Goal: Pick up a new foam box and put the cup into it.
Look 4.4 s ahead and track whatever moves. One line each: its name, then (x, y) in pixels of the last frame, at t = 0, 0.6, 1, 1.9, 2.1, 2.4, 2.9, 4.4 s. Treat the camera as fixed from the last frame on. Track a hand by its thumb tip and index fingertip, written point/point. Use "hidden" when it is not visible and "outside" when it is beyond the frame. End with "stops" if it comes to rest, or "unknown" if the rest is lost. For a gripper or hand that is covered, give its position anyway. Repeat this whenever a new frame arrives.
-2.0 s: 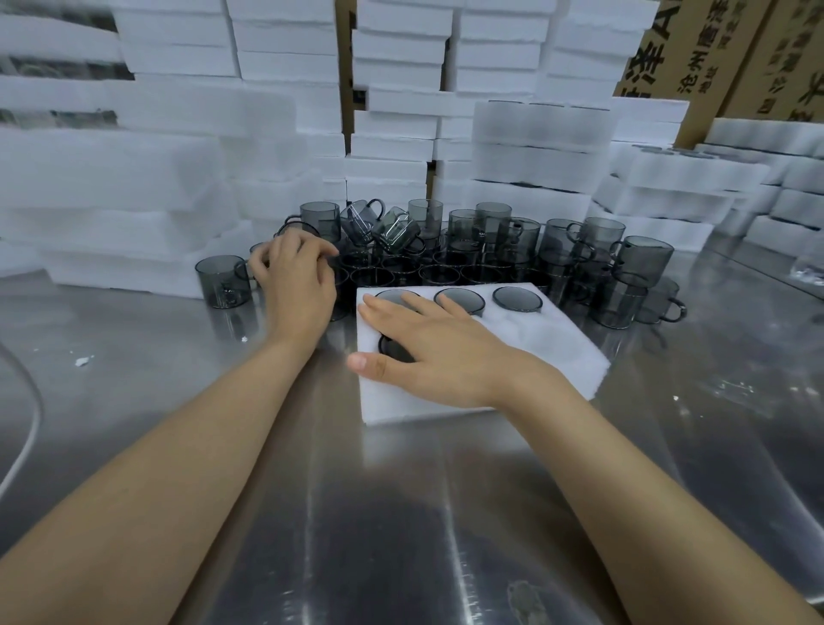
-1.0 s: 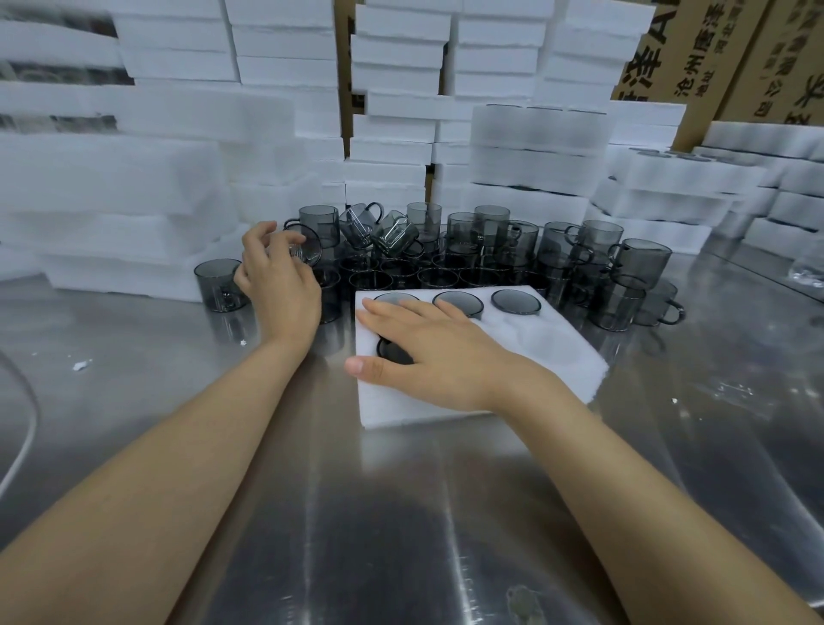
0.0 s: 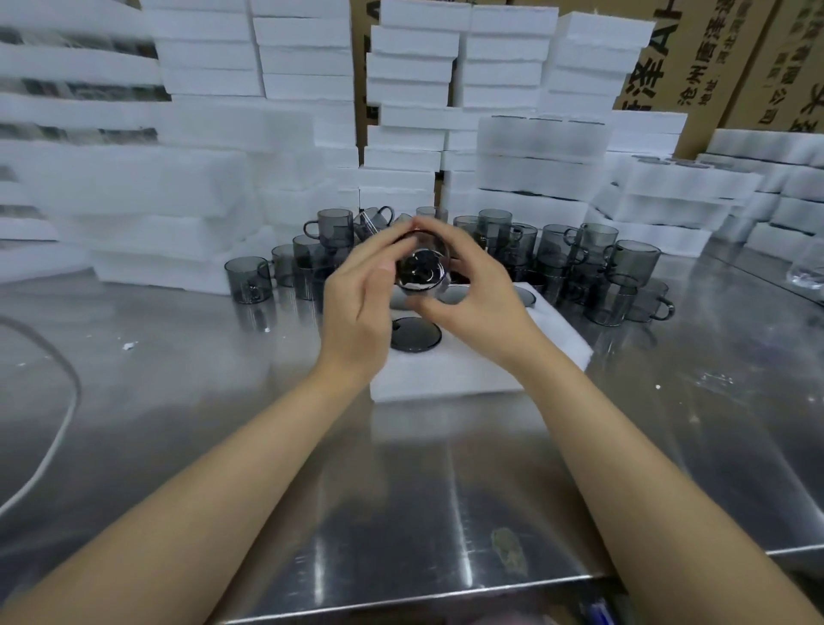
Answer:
smoky glass cup: (422, 264) (481, 294) (478, 319) (478, 333) stops
smoky glass cup: (519, 244) (519, 244) (519, 244) (519, 244) (528, 236) (522, 218) (547, 277) hidden
left hand: (387, 252)/(416, 238) (387, 314)/(404, 281) (388, 312)/(411, 285) (380, 315)/(404, 290) (379, 315)/(403, 291) (378, 315)/(402, 293) (375, 307)/(397, 291) (380, 313)/(402, 297)
right hand: (406, 298)/(415, 221) (447, 291)/(458, 259) (445, 291)/(439, 263) (535, 232)/(527, 221) (516, 249)/(521, 234) (526, 237)/(529, 237) (545, 271)/(538, 247) (505, 330)/(484, 294)

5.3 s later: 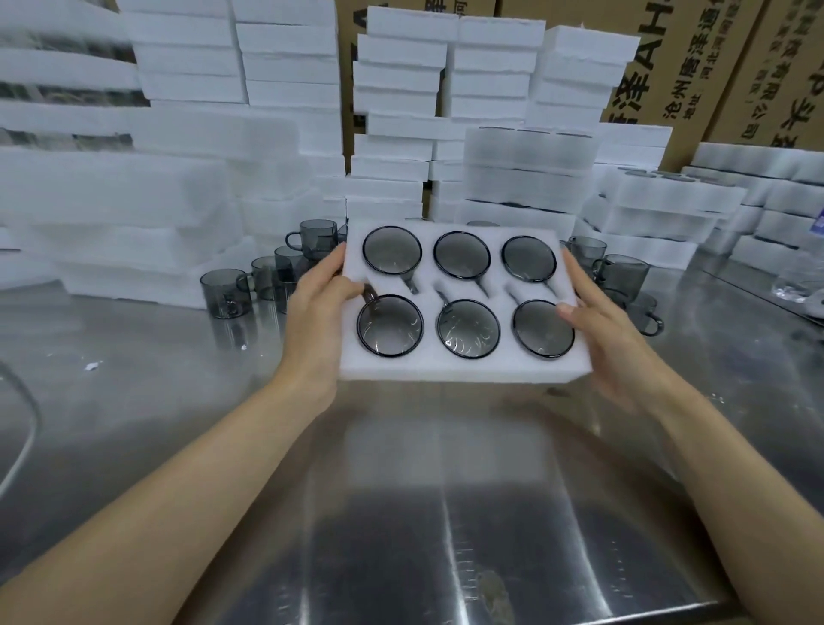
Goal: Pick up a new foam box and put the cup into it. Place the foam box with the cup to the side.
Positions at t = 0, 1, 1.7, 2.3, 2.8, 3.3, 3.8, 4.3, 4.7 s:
white foam box: (463, 299) (441, 150) (396, 193) (390, 216) (389, 218) (387, 219) (391, 226) stops
smoky glass cup: (467, 329) (458, 160) (401, 179) (393, 214) (390, 217) (390, 219) (395, 227) stops
smoky glass cup: (542, 329) (528, 139) hidden hidden hidden hidden (427, 227) stops
smoky glass cup: hidden hidden hidden hidden hidden hidden (460, 244) (461, 207) (479, 248)
left hand: (362, 284)/(362, 239) (365, 272)/(403, 291) (407, 301)/(431, 338) (410, 302)/(431, 335) (409, 303)/(433, 337) (409, 302)/(432, 340) (409, 303)/(432, 339) (411, 309)/(431, 342) (297, 229)/(310, 219)
right hand: (550, 306)/(549, 244) (474, 205)/(480, 179) (407, 202)/(410, 185) (412, 220)/(401, 215) (410, 224)/(401, 218) (410, 222)/(403, 217) (433, 243)/(446, 235) (470, 184)/(462, 183) (522, 262)/(505, 214)

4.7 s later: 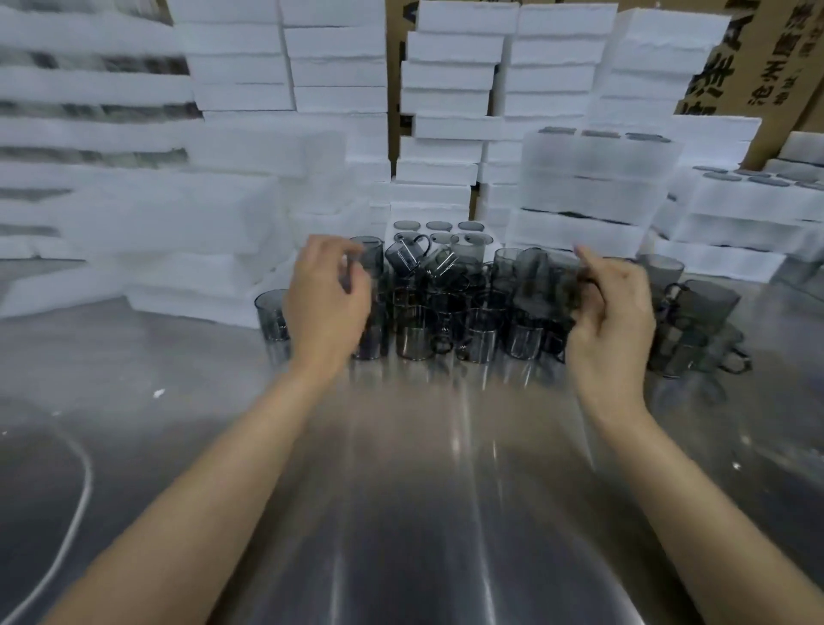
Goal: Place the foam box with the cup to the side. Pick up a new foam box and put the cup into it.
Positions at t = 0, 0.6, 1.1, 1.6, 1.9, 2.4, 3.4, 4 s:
smoky glass cup: (546, 283) (532, 355) (683, 298) (702, 292) (722, 286) (547, 384) hidden (473, 390)
white foam box: (174, 214) (163, 185) (474, 313) (549, 423) (551, 429) (567, 435) (548, 434) (548, 406)
left hand: (354, 263)/(366, 251) (217, 236)/(192, 212) (478, 444)/(496, 406) (450, 441)/(489, 385) (479, 434)/(473, 385) (510, 411)/(498, 381) (403, 313)/(432, 331) (401, 350)/(419, 331)
right hand: (596, 301)/(579, 249) (565, 343)/(533, 311) (637, 301)/(642, 294) (666, 284)/(667, 270) (693, 256)/(685, 251) (522, 334)/(538, 356) (490, 393)/(478, 335) (498, 392)/(443, 357)

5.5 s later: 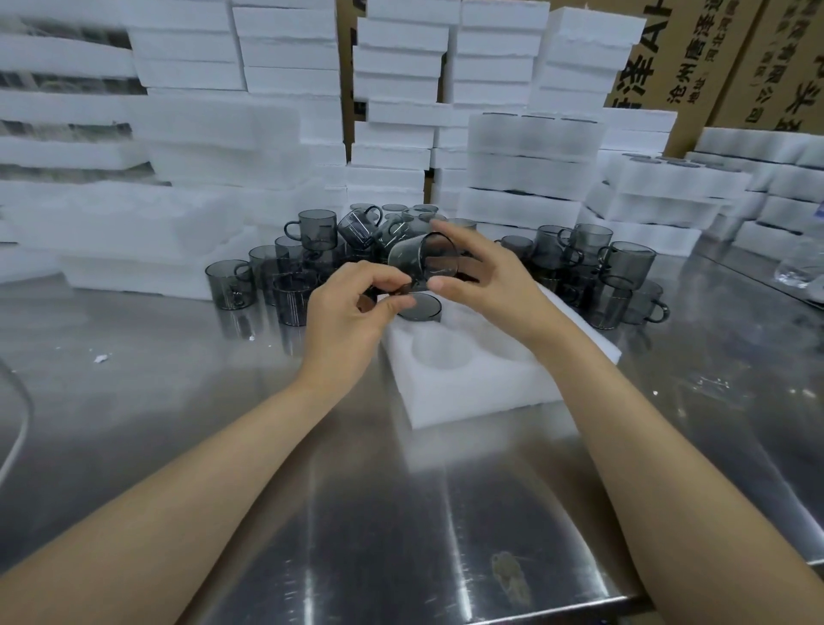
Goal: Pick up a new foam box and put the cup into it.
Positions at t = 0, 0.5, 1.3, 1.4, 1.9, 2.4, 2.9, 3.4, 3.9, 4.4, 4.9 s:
white foam box: (492, 354) (486, 354) (455, 354) stops
smoky glass cup: (422, 259) (506, 232) (452, 280) (449, 286) (447, 295) (440, 305) stops
smoky glass cup: hidden (339, 284) (339, 284) (339, 284) (339, 284) (339, 284) (337, 286) (338, 284) (354, 232) (423, 272) (480, 259)
left hand: (412, 296)/(410, 277) (400, 335)/(421, 290) (363, 329)/(399, 284) (366, 330)/(398, 284) (367, 314)/(395, 284) (332, 301)/(338, 273) (342, 310)/(353, 291) (340, 306)/(359, 271) (346, 281)/(357, 232) (384, 278)/(416, 262) (337, 288)/(324, 243)
right hand: (428, 284)/(433, 218) (517, 221)/(523, 206) (449, 291)/(439, 241) (448, 296)/(432, 251) (457, 300)/(424, 269) (445, 312)/(419, 298) (447, 297)/(426, 291) (461, 298)/(437, 281) (462, 304)/(436, 265) (423, 301)/(415, 226) (482, 247)/(472, 242)

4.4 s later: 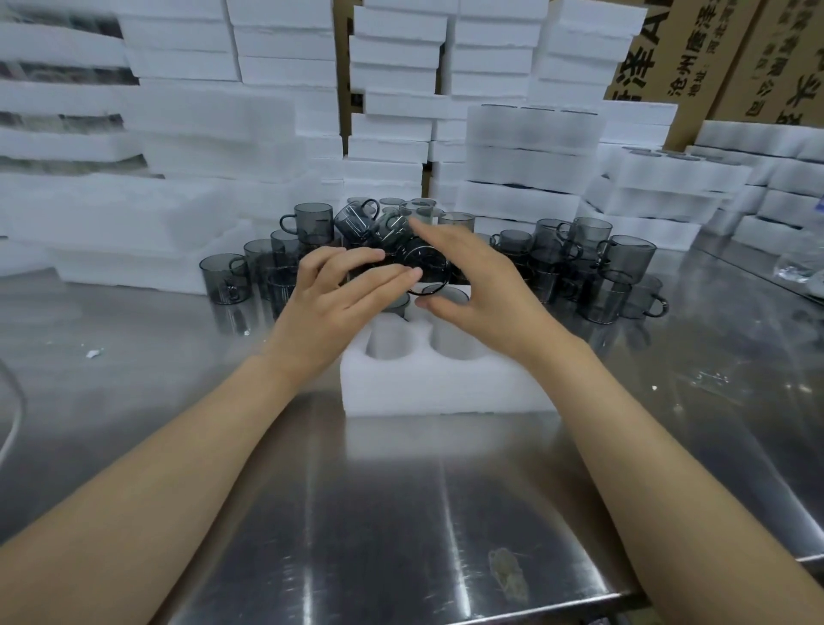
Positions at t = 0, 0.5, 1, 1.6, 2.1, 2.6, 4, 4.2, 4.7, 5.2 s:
smoky glass cup: (420, 264) (478, 251) (508, 245) (505, 251) (509, 279) (508, 290) (503, 299) stops
left hand: (381, 271)/(412, 255) (333, 282)/(320, 236) (325, 281)/(326, 252) (318, 287)/(324, 249) (321, 293)/(332, 256) (310, 295)/(316, 263) (308, 301)/(295, 267) stops
right hand: (420, 295)/(412, 218) (480, 240)/(470, 235) (503, 226)/(510, 203) (507, 230)/(504, 224) (496, 263)/(488, 247) (487, 267)/(484, 249) (492, 292)/(483, 278) (504, 297)/(488, 280) (502, 308)/(488, 288) (560, 287)/(531, 248)

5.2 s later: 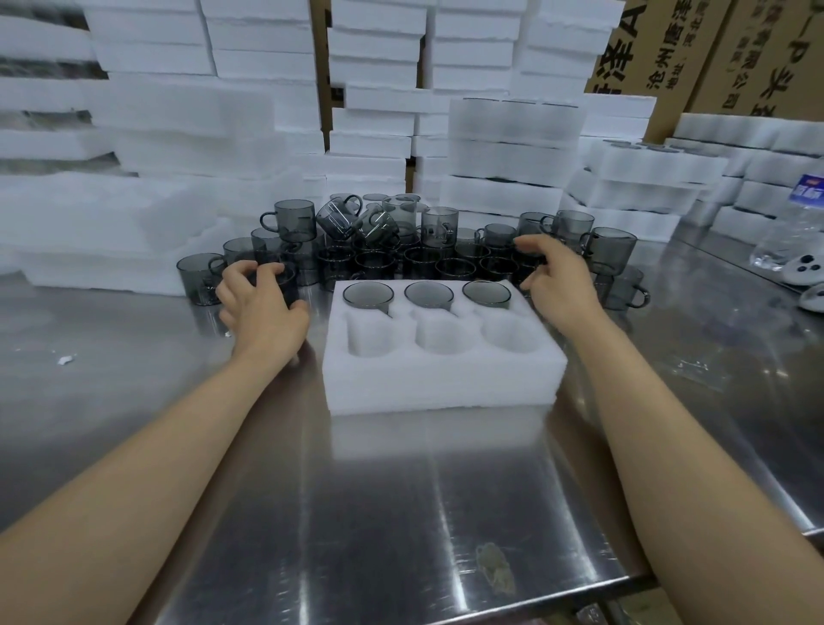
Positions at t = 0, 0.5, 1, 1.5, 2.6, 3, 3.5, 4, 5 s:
smoky glass cup: (527, 267) (514, 269) (513, 217) (398, 237) (379, 316) (377, 324) (381, 331) stops
smoky glass cup: (573, 228) (573, 228) (573, 228) (573, 228) (573, 228) (573, 228) (573, 228) (572, 230) (520, 194)
left hand: (293, 302)/(277, 267) (315, 291)/(349, 261) (332, 300)/(367, 278) (363, 285)/(368, 296) (352, 302)/(366, 280) (355, 290)/(370, 280) (358, 305)/(372, 277) stops
right hand: (544, 280)/(514, 241) (504, 291)/(499, 264) (515, 232)/(515, 220) (424, 251)/(420, 245) (377, 309)/(370, 293) (374, 328)/(372, 334) (376, 338)/(364, 289) (567, 248)/(556, 220) (529, 216)/(530, 197)

